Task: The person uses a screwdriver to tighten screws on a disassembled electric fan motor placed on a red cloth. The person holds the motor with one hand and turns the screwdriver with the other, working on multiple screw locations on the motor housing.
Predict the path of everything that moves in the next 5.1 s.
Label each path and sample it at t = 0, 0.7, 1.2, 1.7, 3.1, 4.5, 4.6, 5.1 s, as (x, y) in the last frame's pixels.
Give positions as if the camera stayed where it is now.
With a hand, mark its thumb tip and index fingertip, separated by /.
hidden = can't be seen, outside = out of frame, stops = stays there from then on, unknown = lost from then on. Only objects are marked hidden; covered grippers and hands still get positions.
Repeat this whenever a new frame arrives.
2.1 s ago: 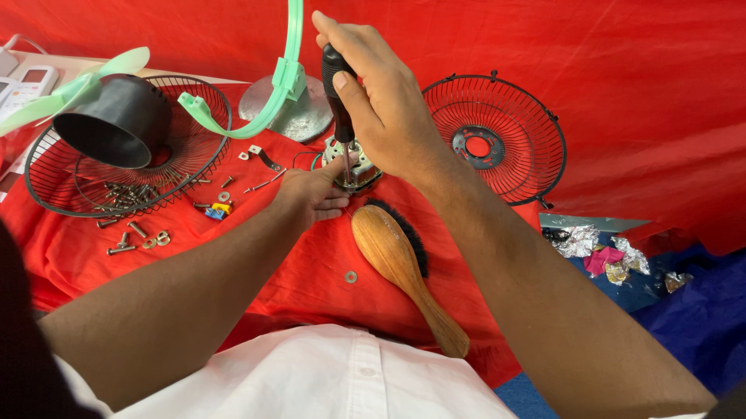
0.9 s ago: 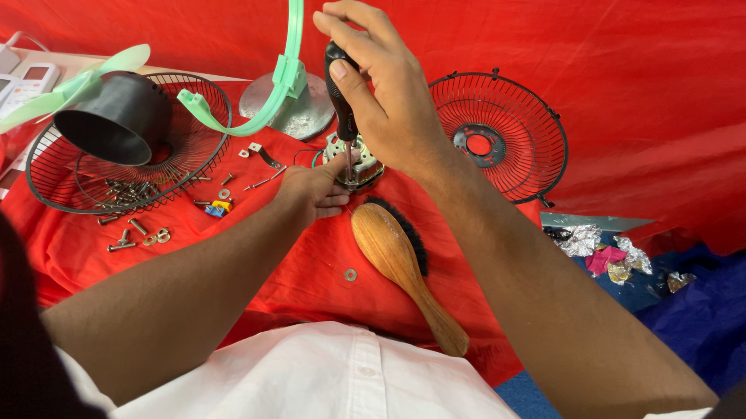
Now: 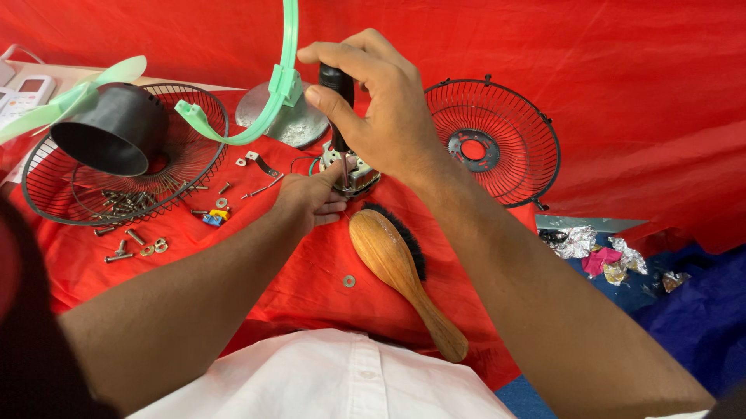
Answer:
right hand: (314, 97)/(311, 57) (315, 88)/(311, 48) (330, 68)/(310, 31) (344, 67)/(330, 40) (342, 72)/(326, 28) (314, 95)/(331, 60) (320, 88)/(334, 55) (319, 86)/(321, 54)

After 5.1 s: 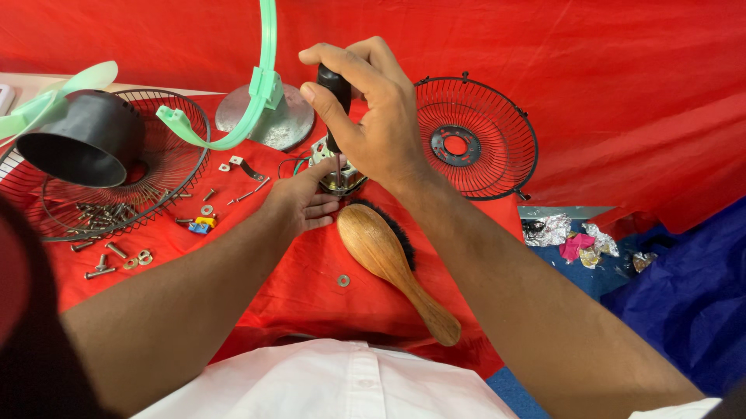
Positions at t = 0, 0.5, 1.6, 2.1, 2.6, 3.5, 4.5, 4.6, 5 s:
right hand: (308, 90)/(308, 57) (333, 76)/(322, 28) (330, 77)/(320, 45) (317, 78)/(325, 47) (317, 80)/(320, 48) (312, 83)/(321, 53) (325, 70)/(309, 22) (317, 81)/(303, 36) (336, 66)/(327, 35)

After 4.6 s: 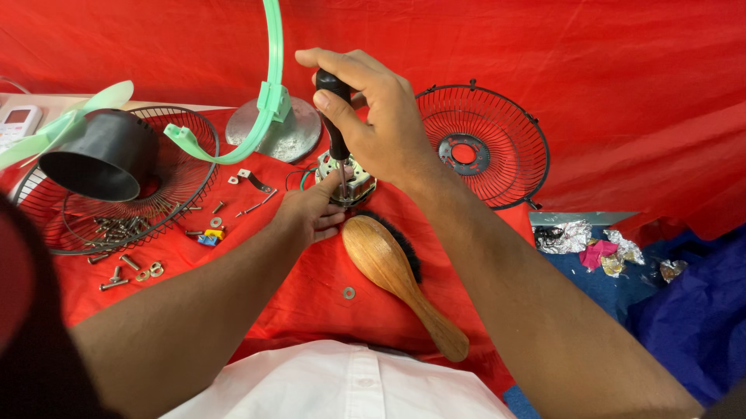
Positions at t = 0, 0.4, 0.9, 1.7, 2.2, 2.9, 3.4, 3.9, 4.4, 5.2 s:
black-handled screwdriver: (337, 136) (342, 137) (337, 149) (341, 141) (342, 139) (346, 139) (339, 138) (336, 130) (402, 118) (410, 229)
round metal fan motor: (346, 178) (345, 176) (346, 178) (347, 176) (347, 175) (346, 175) (347, 175) (349, 174) (330, 173) (330, 179)
left hand: (348, 170)/(343, 196) (347, 170)/(342, 196) (346, 167)/(344, 195) (348, 171)/(341, 198) (347, 170)/(342, 197) (346, 171)/(342, 198) (346, 169)/(341, 197) (345, 165)/(336, 193) (316, 156)/(319, 170) (297, 167)/(298, 174)
right hand: (318, 99)/(303, 57) (335, 84)/(326, 55) (310, 110)/(311, 76) (320, 104)/(324, 62) (313, 109)/(316, 67) (324, 107)/(331, 66) (330, 115)/(319, 68) (327, 109)/(321, 58) (414, 66)/(422, 62) (374, 204)/(379, 173)

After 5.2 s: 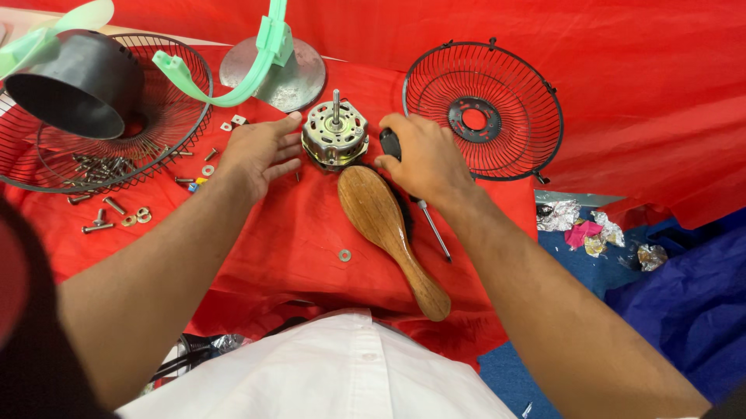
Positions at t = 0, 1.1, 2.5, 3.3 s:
left hand: (298, 116)/(297, 125) (320, 135)/(305, 139) (318, 137)/(307, 141) (317, 135)/(312, 144)
right hand: (379, 163)/(387, 130) (419, 161)/(418, 159) (423, 154)/(426, 156) (391, 141)/(386, 132)

